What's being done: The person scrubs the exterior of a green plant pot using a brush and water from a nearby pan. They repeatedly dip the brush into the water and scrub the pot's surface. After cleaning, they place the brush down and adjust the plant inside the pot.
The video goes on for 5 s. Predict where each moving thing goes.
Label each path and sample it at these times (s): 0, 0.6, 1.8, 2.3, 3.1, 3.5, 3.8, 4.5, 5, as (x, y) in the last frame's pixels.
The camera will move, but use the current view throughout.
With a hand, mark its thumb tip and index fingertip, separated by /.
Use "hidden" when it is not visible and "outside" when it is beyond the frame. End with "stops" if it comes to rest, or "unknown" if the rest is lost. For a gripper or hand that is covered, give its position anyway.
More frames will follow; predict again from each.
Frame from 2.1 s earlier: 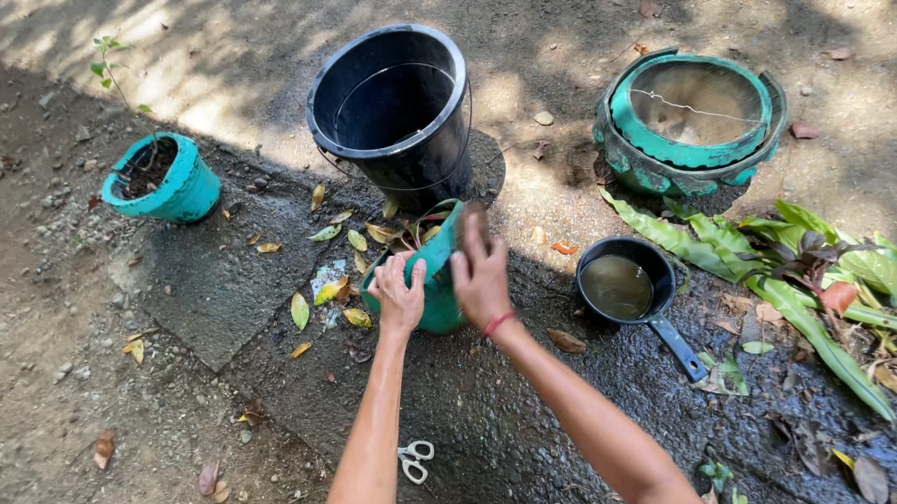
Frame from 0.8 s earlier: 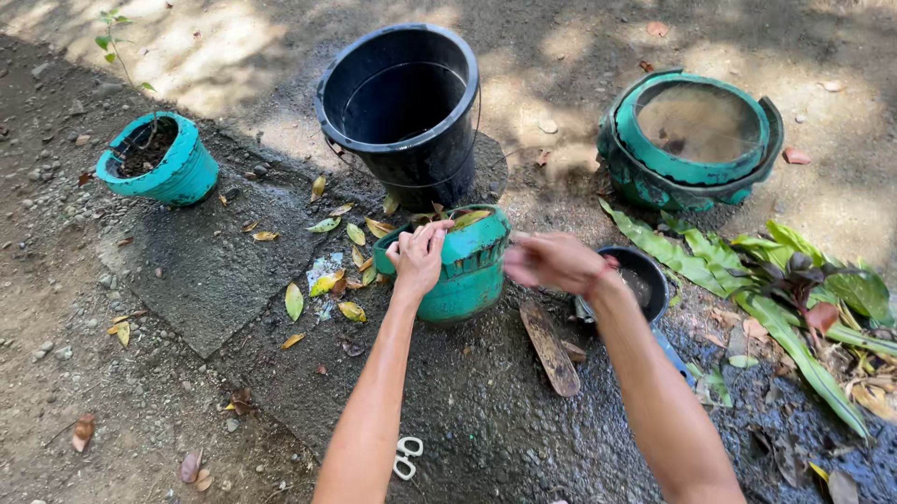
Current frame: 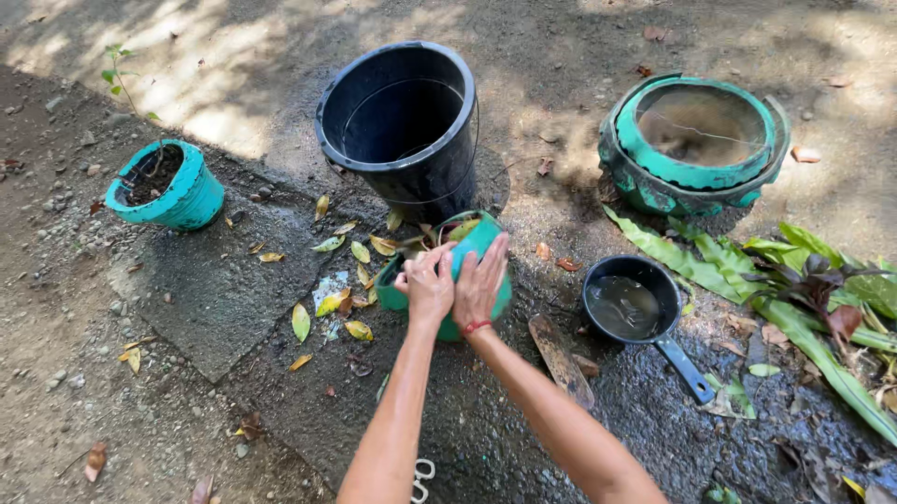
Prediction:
green plant pot with reddish-green leaves: (446, 280) (446, 280) (435, 295) (425, 302) (426, 300) (425, 302) (423, 301) (423, 292) (432, 289)
wooden scrub brush: (561, 361) (561, 361) (561, 361) (561, 361) (541, 338) (490, 278) (458, 316) (445, 300) (438, 306)
left hand: (449, 255)/(452, 244) (447, 264)/(448, 253) (440, 264)/(428, 261) (417, 273)/(424, 251) (434, 270)/(441, 255) (435, 266)/(443, 254) (433, 254)/(443, 242) (414, 243)/(425, 229) (418, 258)/(432, 230)
right hand: (469, 251)/(503, 231) (516, 236)/(503, 236) (530, 266)/(528, 273) (568, 258)/(562, 277) (532, 358)/(540, 319) (479, 293)/(494, 261) (444, 346)/(460, 304) (429, 337)/(440, 292) (436, 351)/(434, 311)

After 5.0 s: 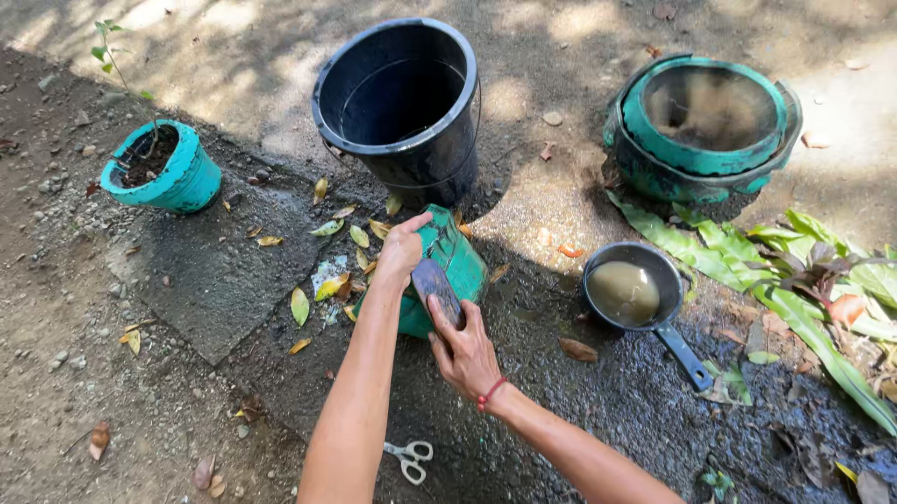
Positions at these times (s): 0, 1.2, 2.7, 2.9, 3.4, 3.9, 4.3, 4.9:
green plant pot with reddish-green leaves: (432, 276) (431, 279) (422, 280) (427, 279) (425, 277) (421, 299) (411, 293) (420, 297)
wooden scrub brush: (437, 294) (489, 305) (474, 243) (483, 221) (495, 242) (477, 261) (465, 272) (464, 220)
left hand: (418, 244)/(432, 215) (443, 242)/(436, 221) (434, 241)/(430, 218) (439, 241)/(433, 217) (443, 239)/(437, 217) (428, 290)/(423, 266) (423, 263)/(416, 257) (429, 273)/(433, 262)
right hand: (435, 339)/(433, 298) (472, 323)/(499, 287) (449, 271)/(480, 234) (468, 218)/(497, 193) (477, 244)/(511, 225) (472, 254)/(499, 224) (443, 293)/(473, 254) (456, 234)/(451, 204)

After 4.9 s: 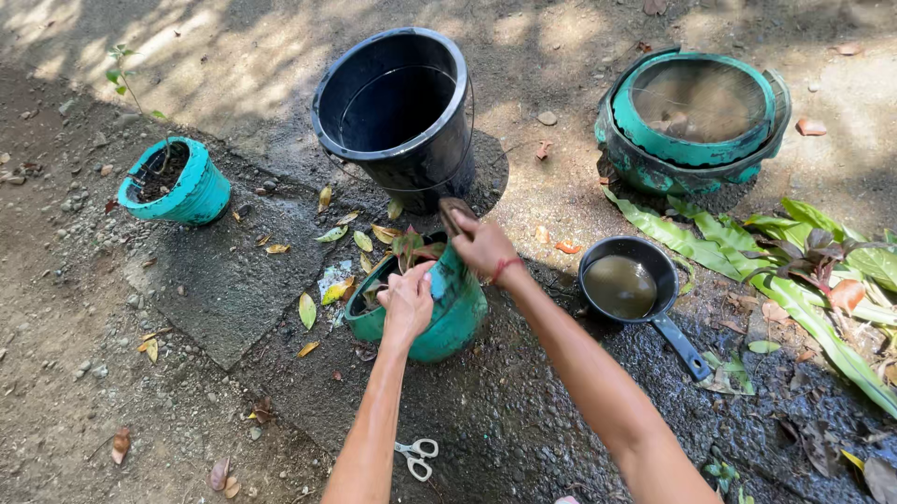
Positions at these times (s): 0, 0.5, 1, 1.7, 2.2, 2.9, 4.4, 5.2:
wooden scrub brush: (458, 224) (466, 231) (466, 230) (472, 247) (467, 275) (464, 274) (441, 298) (493, 266)
left hand: (428, 277)/(433, 265) (414, 263)/(424, 255) (397, 244)/(419, 254) (408, 233)/(425, 248) (428, 251)/(420, 242) (425, 252)/(418, 243) (418, 240)/(422, 235) (418, 262)/(419, 254)
right hand: (453, 237)/(447, 209) (458, 237)/(463, 207) (455, 231)/(472, 198) (453, 252)/(480, 222) (456, 305)/(469, 264) (459, 308)/(460, 267) (443, 341)/(437, 303) (487, 281)/(493, 249)

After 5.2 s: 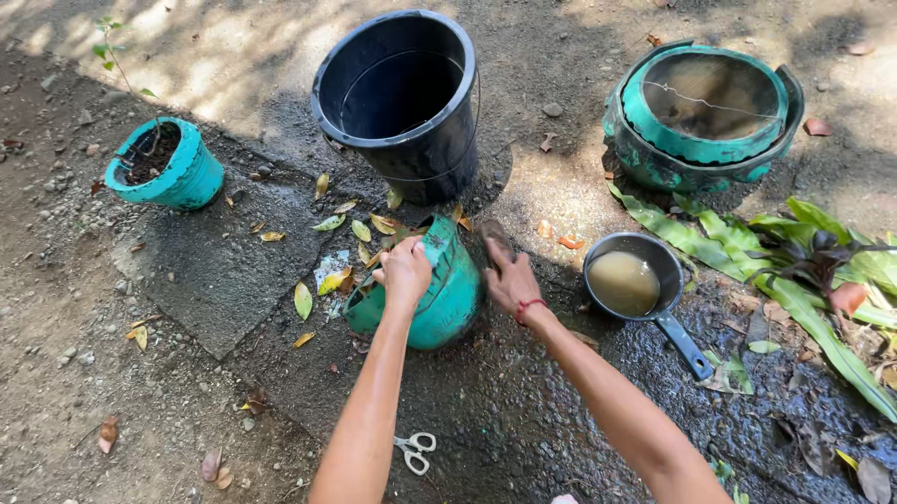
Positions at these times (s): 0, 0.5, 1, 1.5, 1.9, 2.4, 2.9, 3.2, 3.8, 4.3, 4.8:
green plant pot with reddish-green leaves: (421, 286) (422, 289) (436, 276) (450, 262) (448, 261) (449, 259) (441, 260) stops
wooden scrub brush: (498, 255) (536, 311) (545, 315) (545, 315) (545, 315) (550, 289) (499, 237) (500, 264) (518, 219) (507, 225) (504, 247)
left hand: (420, 247)/(421, 240) (455, 267)/(425, 244) (448, 277)/(426, 250) (449, 258)/(462, 226) (445, 253)/(479, 240) (452, 229)/(447, 190) (467, 251)/(448, 207) (467, 248)/(450, 205) (477, 275)/(463, 229) (473, 262)/(459, 217) (475, 259)/(462, 207)
right hand: (489, 270)/(496, 238) (539, 296)/(546, 294) (624, 266)/(632, 271) (486, 207)/(472, 225) (535, 281)/(540, 271) (552, 313)/(553, 282) (492, 261)/(512, 227) (493, 288)/(512, 252) (521, 232)/(522, 207) (508, 255)/(513, 224) (498, 260)/(516, 227)

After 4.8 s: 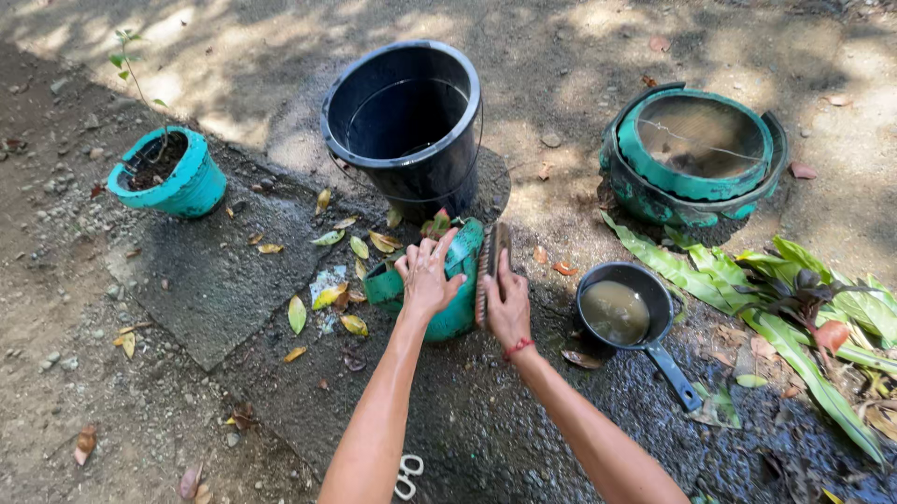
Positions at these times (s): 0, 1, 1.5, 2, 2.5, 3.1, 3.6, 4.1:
wooden scrub brush: (493, 270) (486, 280) (483, 272) (488, 281) (486, 261) (488, 239) (495, 253) (499, 281)
left hand: (464, 280)/(453, 230) (463, 273)/(447, 224) (457, 273)/(442, 225) (456, 273)/(442, 226) (452, 274)/(436, 229) stops
right hand: (487, 282)/(505, 251) (476, 309)/(486, 271) (476, 303)/(483, 265) (479, 309)/(493, 275) (479, 278)/(490, 246) (477, 264)/(482, 232) (490, 280)/(494, 245) (497, 306)/(497, 271)

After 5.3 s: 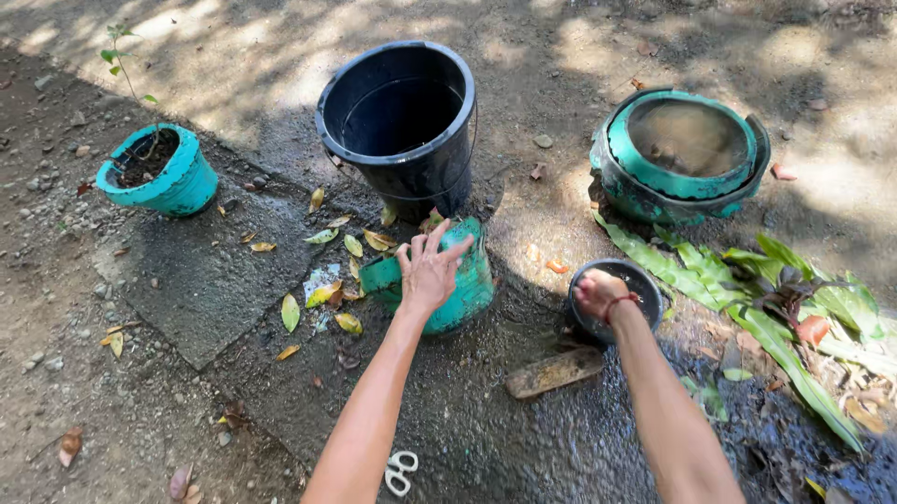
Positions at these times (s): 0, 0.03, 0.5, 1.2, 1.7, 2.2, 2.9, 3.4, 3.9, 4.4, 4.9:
green plant pot with reddish-green leaves: (435, 277) (434, 283) (428, 280) (426, 289) (432, 277) (411, 293) (413, 290) (412, 300) (404, 303) stops
wooden scrub brush: (555, 372) (555, 372) (555, 372) (555, 372) (555, 372) (555, 372) (555, 372) (555, 372) (548, 372) (443, 273) (470, 259)
left hand: (455, 262)/(470, 238) (455, 264)/(471, 242) (451, 257)/(455, 246) (444, 260)/(442, 262) (438, 249)/(439, 249) (377, 274)/(383, 269) (433, 271)/(417, 237) (445, 312)/(417, 277) (424, 310)/(406, 272) stops
right hand: (580, 282)/(569, 292) (567, 274)/(555, 285) (533, 259)/(530, 268) (455, 222)/(463, 218) (432, 319)/(457, 283) (489, 287)/(489, 290) (551, 247)/(549, 261) (466, 244)/(463, 244) (544, 384)/(524, 350) (446, 295)/(433, 245) (461, 281)/(457, 230)

